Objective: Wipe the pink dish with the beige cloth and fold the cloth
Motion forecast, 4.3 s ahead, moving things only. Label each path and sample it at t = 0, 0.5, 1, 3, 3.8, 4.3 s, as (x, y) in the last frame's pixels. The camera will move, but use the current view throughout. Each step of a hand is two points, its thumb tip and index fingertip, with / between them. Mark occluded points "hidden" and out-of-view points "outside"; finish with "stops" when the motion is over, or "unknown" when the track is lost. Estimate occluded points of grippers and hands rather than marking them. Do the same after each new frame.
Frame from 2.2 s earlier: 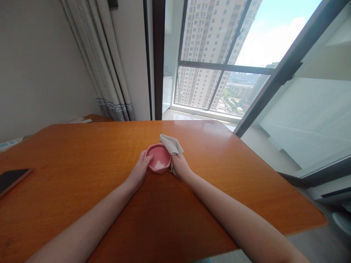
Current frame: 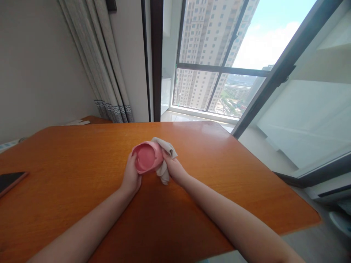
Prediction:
pink faceted dish: (148, 157) (144, 156) (142, 156) (203, 145) (207, 145) (207, 145)
beige cloth: (166, 156) (164, 157) (165, 167) hidden (153, 166) (154, 163)
left hand: (139, 152)/(141, 148) (137, 152)/(138, 149) (131, 153)/(134, 147) unknown
right hand: (161, 151)/(157, 148) (160, 152)/(158, 147) (166, 148)/(161, 156) (200, 135)/(201, 127) (165, 167)/(159, 165) (172, 156)/(164, 150)

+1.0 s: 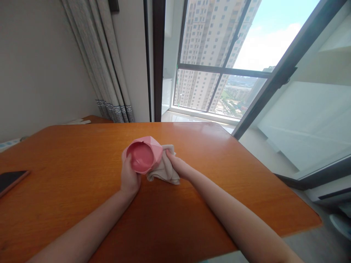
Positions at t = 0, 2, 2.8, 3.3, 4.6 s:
pink faceted dish: (143, 156) (204, 146) (207, 146) stops
beige cloth: (165, 167) hidden (154, 166) (155, 163) (155, 159)
right hand: (166, 148)/(161, 156) (200, 135)/(202, 127) (165, 167)/(159, 165) (172, 157)/(164, 150) (168, 169)/(165, 164)

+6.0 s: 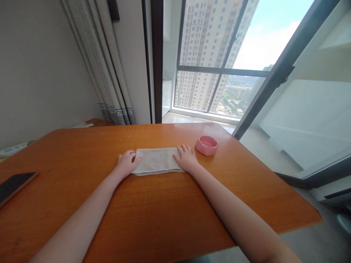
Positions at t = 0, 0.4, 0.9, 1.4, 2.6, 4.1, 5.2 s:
pink faceted dish: (207, 145) (207, 145) (207, 145) (207, 145) (207, 145) (206, 145) (112, 147)
beige cloth: (157, 161) (155, 156) (151, 155) (153, 161) (236, 175) stops
left hand: (140, 156)/(137, 158) (137, 155)/(129, 145) (152, 161)/(153, 148) (157, 169)/(161, 166) (155, 164)/(159, 161) (160, 173)/(162, 173) (124, 155)/(117, 151)
right hand: (173, 154)/(178, 147) (172, 154)/(174, 145) (161, 167)/(161, 150) (168, 161)/(162, 153) (180, 167)/(174, 153) (198, 150)/(202, 148) (199, 146)/(197, 146)

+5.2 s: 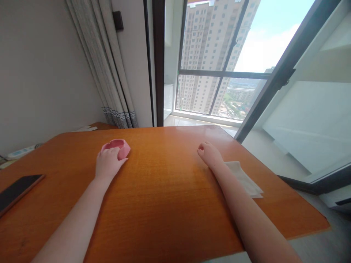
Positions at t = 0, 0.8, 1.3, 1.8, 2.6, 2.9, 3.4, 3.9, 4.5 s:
pink faceted dish: (116, 150) (110, 153) (110, 154) (110, 154) (110, 154) (110, 154) (110, 154) (130, 155) (156, 156)
beige cloth: (243, 180) (199, 185) (163, 188) (133, 192) (85, 199) stops
left hand: (127, 157)/(120, 154) (122, 157)/(116, 153) (171, 199)/(179, 180) unknown
right hand: (201, 149)/(199, 149) (188, 168)/(186, 168) (180, 155)/(178, 154) (178, 159)/(174, 160) (165, 158)/(165, 161) (165, 159)/(165, 162) (165, 159)/(166, 161) (166, 159)/(166, 162) (171, 148)/(167, 153)

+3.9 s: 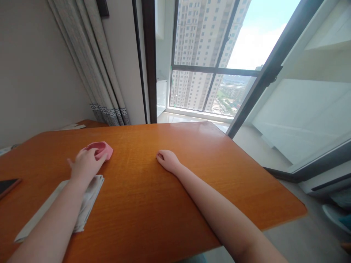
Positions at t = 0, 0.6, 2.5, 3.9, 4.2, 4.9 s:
pink faceted dish: (118, 154) (147, 154) (154, 163) (143, 152) (143, 150) (141, 153)
beige cloth: (71, 202) (71, 202) (129, 159) (149, 156) (150, 155) (148, 160)
right hand: (159, 157)/(158, 160) (163, 146)/(160, 150) (165, 141)/(152, 143) (148, 164)/(147, 165) (148, 162)/(148, 163) (148, 166)/(147, 165)

